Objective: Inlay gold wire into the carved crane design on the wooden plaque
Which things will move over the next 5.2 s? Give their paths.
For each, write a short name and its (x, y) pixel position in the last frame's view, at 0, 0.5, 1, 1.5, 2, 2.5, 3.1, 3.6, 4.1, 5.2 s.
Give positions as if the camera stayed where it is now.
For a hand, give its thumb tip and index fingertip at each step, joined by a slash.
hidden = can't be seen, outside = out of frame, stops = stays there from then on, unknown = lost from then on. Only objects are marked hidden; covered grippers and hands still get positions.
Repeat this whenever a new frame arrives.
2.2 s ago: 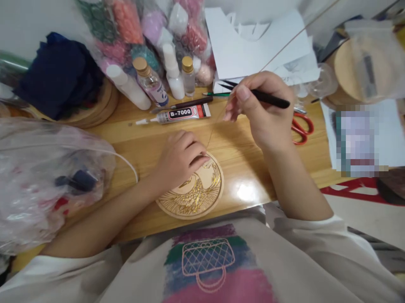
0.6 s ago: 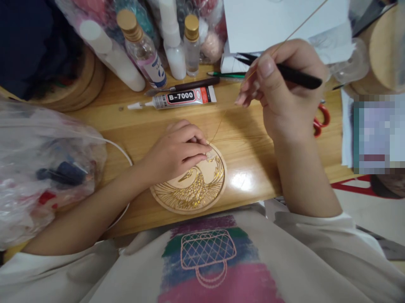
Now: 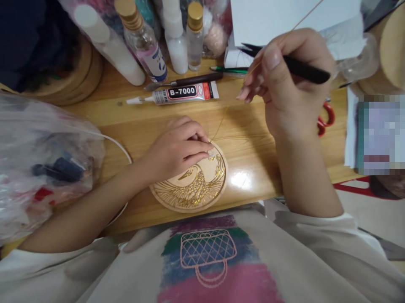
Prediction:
black tweezers: (289, 64) (296, 63) (296, 63) (289, 64) (283, 65) (280, 65) (281, 64) (281, 65) (279, 68) (266, 70)
thin gold wire: (294, 29) (300, 28) (301, 27) (297, 29) (286, 32) (280, 33) (281, 34) (269, 38) (283, 37) (265, 39)
right hand: (267, 50)/(261, 65) (274, 48)/(269, 64) (275, 48)/(268, 61) (259, 58)/(258, 69) (254, 62)/(252, 62) (258, 59)/(249, 63) (255, 63)/(251, 61) (256, 62)/(249, 62) (252, 66)/(248, 67) (238, 67)/(236, 74)

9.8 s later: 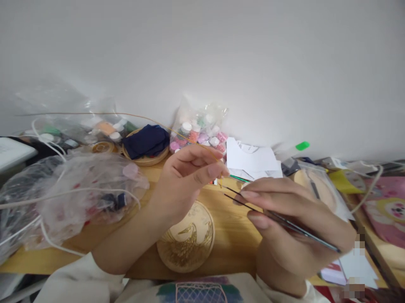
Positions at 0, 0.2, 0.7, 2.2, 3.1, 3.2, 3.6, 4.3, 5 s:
black tweezers: (278, 220) (282, 224) (285, 224) (291, 212) (282, 194) (282, 196) (280, 202) (272, 189) (257, 186)
thin gold wire: (136, 116) (143, 114) (144, 112) (212, 102) (194, 114) (197, 125) (164, 139) (134, 109) (130, 121)
left hand: (232, 167)/(220, 161) (233, 170)/(222, 161) (234, 172)/(225, 164) (224, 157)/(222, 162) (238, 185)/(249, 176) (239, 186)/(248, 178) (236, 196)/(245, 186) (233, 187)/(238, 195) (233, 195)/(237, 198)
right hand: (243, 214)/(248, 200) (243, 212)/(244, 201) (248, 214)/(248, 203) (248, 197)/(252, 187) (256, 190)/(255, 182) (257, 190)/(256, 183) (256, 199)/(256, 192) (268, 186)/(259, 181) (259, 181)/(247, 185)

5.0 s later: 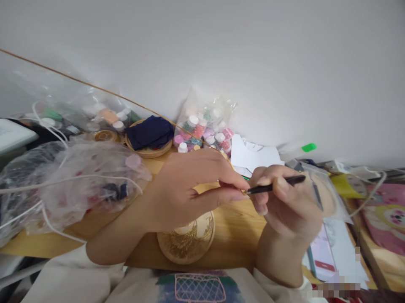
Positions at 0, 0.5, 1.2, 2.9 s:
black tweezers: (276, 185) (265, 181) (305, 209) hidden
thin gold wire: (142, 106) (144, 107) (159, 120) (133, 118)
left hand: (247, 193)/(253, 196) (246, 188)/(251, 196) (249, 193)/(252, 190) (257, 195)/(266, 206)
right hand: (278, 180)/(265, 183) (267, 174)/(260, 179) (272, 212)/(289, 193) unknown

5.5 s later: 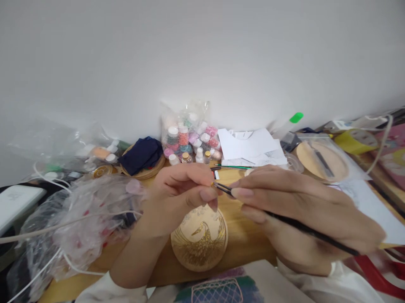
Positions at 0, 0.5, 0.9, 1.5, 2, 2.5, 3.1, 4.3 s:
black tweezers: hidden (279, 201) (281, 203) (286, 197) (290, 201) (297, 215) (289, 224) (296, 212)
thin gold wire: (215, 184) (214, 178) (214, 177) (214, 177) (207, 174) (208, 170) (218, 172) (222, 181)
left hand: (221, 192)/(220, 197) (221, 182)/(220, 189) (216, 182)/(220, 187) (217, 183)/(219, 189) (208, 178)/(215, 186) (203, 180)/(207, 195) (213, 189)/(222, 200) (218, 196)/(233, 198)

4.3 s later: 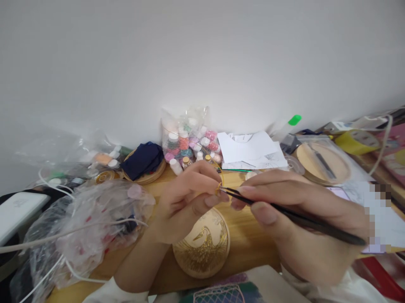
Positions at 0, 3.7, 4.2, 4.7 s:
black tweezers: (290, 215) (297, 240) stops
thin gold wire: (220, 185) (218, 198) stops
left hand: (217, 200)/(231, 202) (216, 207)/(214, 218) stops
right hand: (245, 204)/(241, 199) (258, 219)/(230, 223) (257, 219)/(232, 216) (254, 219)/(227, 220)

